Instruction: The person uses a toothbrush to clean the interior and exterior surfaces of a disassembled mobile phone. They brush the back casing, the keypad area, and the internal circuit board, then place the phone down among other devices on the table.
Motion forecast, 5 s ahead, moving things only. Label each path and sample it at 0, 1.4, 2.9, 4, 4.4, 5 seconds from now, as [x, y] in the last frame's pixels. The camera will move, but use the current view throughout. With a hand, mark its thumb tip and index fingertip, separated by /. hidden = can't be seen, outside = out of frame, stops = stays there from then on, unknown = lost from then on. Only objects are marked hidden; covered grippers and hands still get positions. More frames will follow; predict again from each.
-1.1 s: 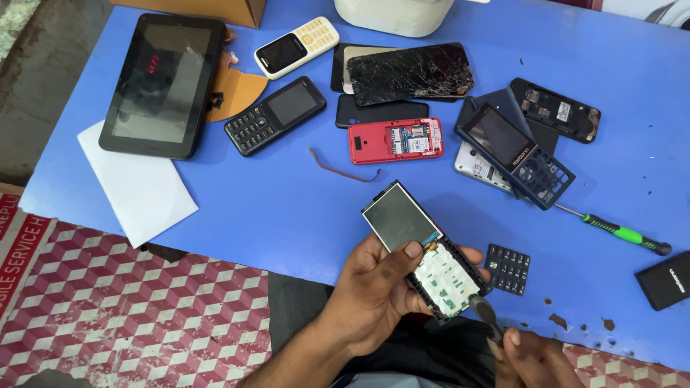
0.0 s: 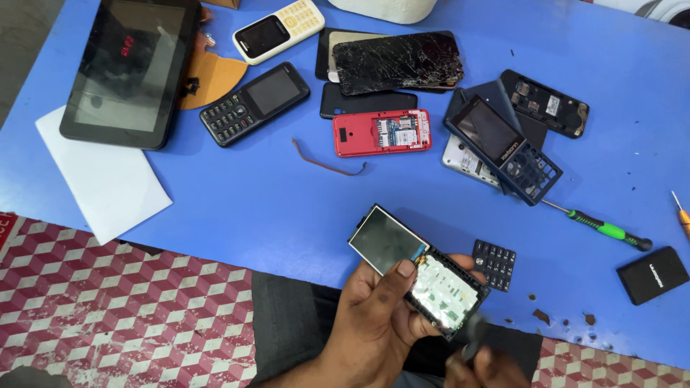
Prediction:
disassembled phone with exposed screen and circuit board: [418, 272] [417, 266] [439, 332] [464, 345] [454, 350] [439, 346]
dark gray toothbrush: [470, 347] [428, 376] [497, 338] [494, 341] [491, 342] [498, 339]
left hand: [405, 260]/[438, 247] [411, 258]/[435, 245] [423, 301]/[434, 331] [467, 360]/[445, 327] [455, 369]/[427, 345] [444, 345]/[419, 349]
right hand: [501, 340]/[462, 336] [467, 369]/[442, 349] [512, 358]/[516, 341] [531, 377]/[523, 353] [531, 376]/[523, 353] [542, 375]/[529, 348]

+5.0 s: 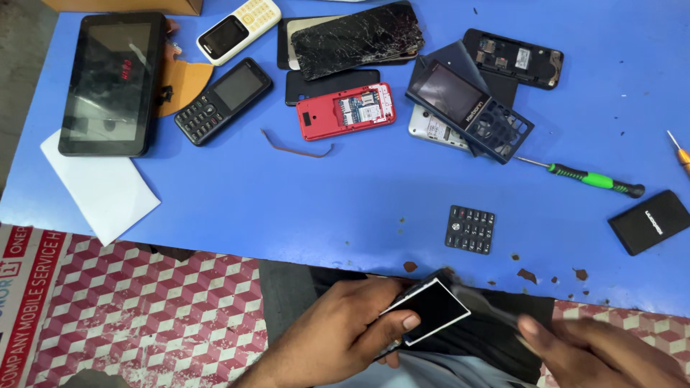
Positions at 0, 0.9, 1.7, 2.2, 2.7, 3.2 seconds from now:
disassembled phone with exposed screen and circuit board: [415, 318] [431, 319] [412, 319] [407, 316] [411, 304] [422, 274]
dark gray toothbrush: [503, 316] [514, 325] [584, 328] [535, 320] [512, 322] [505, 304]
left hand: [416, 316]/[399, 323] [433, 324]/[418, 326] [413, 319]/[395, 323] [404, 322]/[391, 324] [411, 314]/[388, 311] [424, 281]/[403, 280]
right hand: [553, 350]/[535, 322] [549, 377]/[533, 333] [592, 359]/[583, 324] [568, 355]/[561, 328] [547, 350]/[538, 328] [537, 333]/[527, 308]

